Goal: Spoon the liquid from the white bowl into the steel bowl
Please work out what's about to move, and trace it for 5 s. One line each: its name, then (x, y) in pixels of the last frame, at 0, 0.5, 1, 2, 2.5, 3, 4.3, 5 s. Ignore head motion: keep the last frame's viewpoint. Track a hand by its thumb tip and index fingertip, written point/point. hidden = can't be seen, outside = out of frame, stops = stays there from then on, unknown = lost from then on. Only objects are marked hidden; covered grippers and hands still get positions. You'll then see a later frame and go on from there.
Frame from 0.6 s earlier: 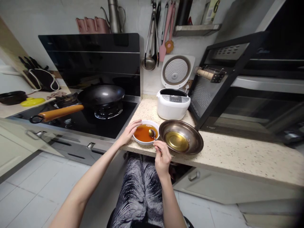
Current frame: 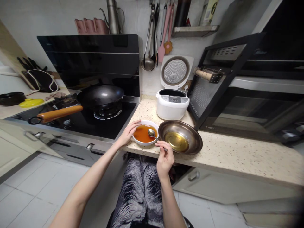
metal spoon: (155, 137) (157, 136) (170, 136) (171, 137) (153, 137) (152, 138) (162, 136) (168, 136)
right hand: (162, 146)/(157, 146) (165, 148)/(161, 147) (175, 148)/(172, 146) (174, 148)/(170, 144) (159, 149)/(155, 147) (157, 147)/(152, 147) (171, 150)/(168, 149) (174, 149)/(169, 144)

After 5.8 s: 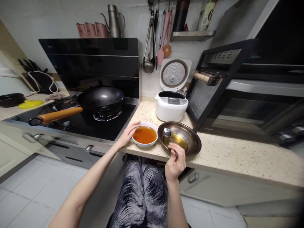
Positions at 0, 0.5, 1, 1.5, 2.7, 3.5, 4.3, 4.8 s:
metal spoon: (169, 137) (153, 138) (151, 138) (152, 138) (168, 137) (170, 136) (152, 139) (151, 139)
right hand: (174, 151)/(170, 147) (159, 150)/(154, 148) (155, 148)/(150, 147) (159, 148)/(154, 147) (172, 150)/(168, 146) (172, 150)/(168, 143) (157, 149)/(152, 147) (156, 148)/(152, 149)

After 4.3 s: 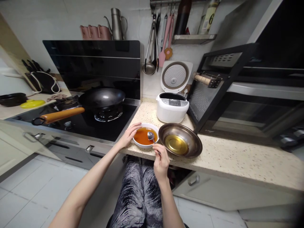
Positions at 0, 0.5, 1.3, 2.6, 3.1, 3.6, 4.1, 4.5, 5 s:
metal spoon: (152, 140) (152, 140) (153, 140) (172, 139) (174, 138) (170, 140) (149, 135) (145, 134) (144, 135)
left hand: (137, 131)/(143, 128) (137, 130)/(143, 128) (137, 130)/(143, 128) (137, 130)/(142, 128) (137, 130)/(142, 128) (136, 128)/(141, 125) (138, 126)/(143, 118) (141, 121)/(144, 113) (143, 120)/(144, 112)
right hand: (157, 150)/(152, 149) (157, 149)/(153, 150) (162, 149)/(157, 149) (177, 151)/(172, 147) (176, 152)/(170, 144) (172, 151)/(165, 145) (149, 148)/(140, 140) (144, 148)/(134, 140) (143, 147)/(135, 139)

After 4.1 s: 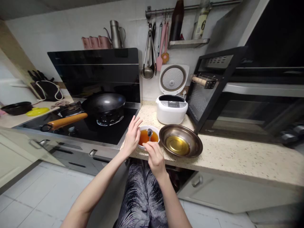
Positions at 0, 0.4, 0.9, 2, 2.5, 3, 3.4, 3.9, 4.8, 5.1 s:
metal spoon: (150, 137) (146, 136) (145, 137) (149, 139) (152, 140) (152, 140) (153, 141) (166, 139) (174, 140) (174, 139)
left hand: (139, 128)/(144, 120) (142, 124)/(144, 116) (143, 123)/(144, 114) (139, 125)/(143, 121) (138, 131)/(143, 128) stops
right hand: (150, 150)/(141, 142) (146, 150)/(136, 143) (145, 149)/(136, 142) (151, 150)/(146, 147) (157, 147)/(153, 147) (159, 148)/(155, 149) (162, 149)/(157, 149) (176, 151)/(172, 149) (174, 153)/(169, 148) (175, 153)/(169, 147)

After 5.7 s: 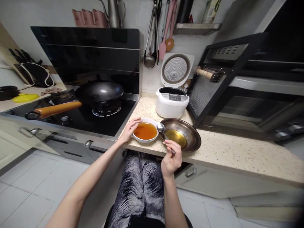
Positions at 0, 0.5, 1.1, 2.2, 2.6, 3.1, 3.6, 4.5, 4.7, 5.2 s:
metal spoon: (163, 133) (151, 135) (151, 135) (170, 134) (171, 134) (172, 133) (160, 133) (149, 134) (150, 134) (152, 135)
right hand: (169, 147)/(166, 146) (156, 144)/(151, 144) (158, 143)/(154, 144) (176, 145)/(173, 144) (173, 145)/(169, 142) (172, 146)/(168, 141) (167, 147)/(163, 145) (156, 142)/(151, 143) (155, 143)/(151, 143) (158, 144)/(153, 143)

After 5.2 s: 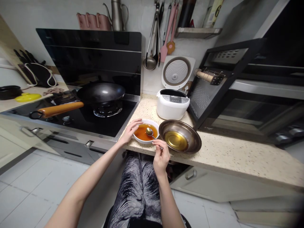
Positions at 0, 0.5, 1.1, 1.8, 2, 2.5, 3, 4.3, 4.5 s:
metal spoon: (153, 136) (162, 135) (173, 136) (173, 136) (167, 136) (153, 137) (152, 136) (172, 136) (173, 136)
right hand: (158, 145)/(154, 144) (170, 146)/(166, 145) (174, 147)/(171, 145) (172, 147)/(167, 143) (169, 150)/(166, 147) (155, 146)/(150, 145) (156, 144)/(152, 144) (177, 148)/(173, 146) (176, 148)/(172, 144)

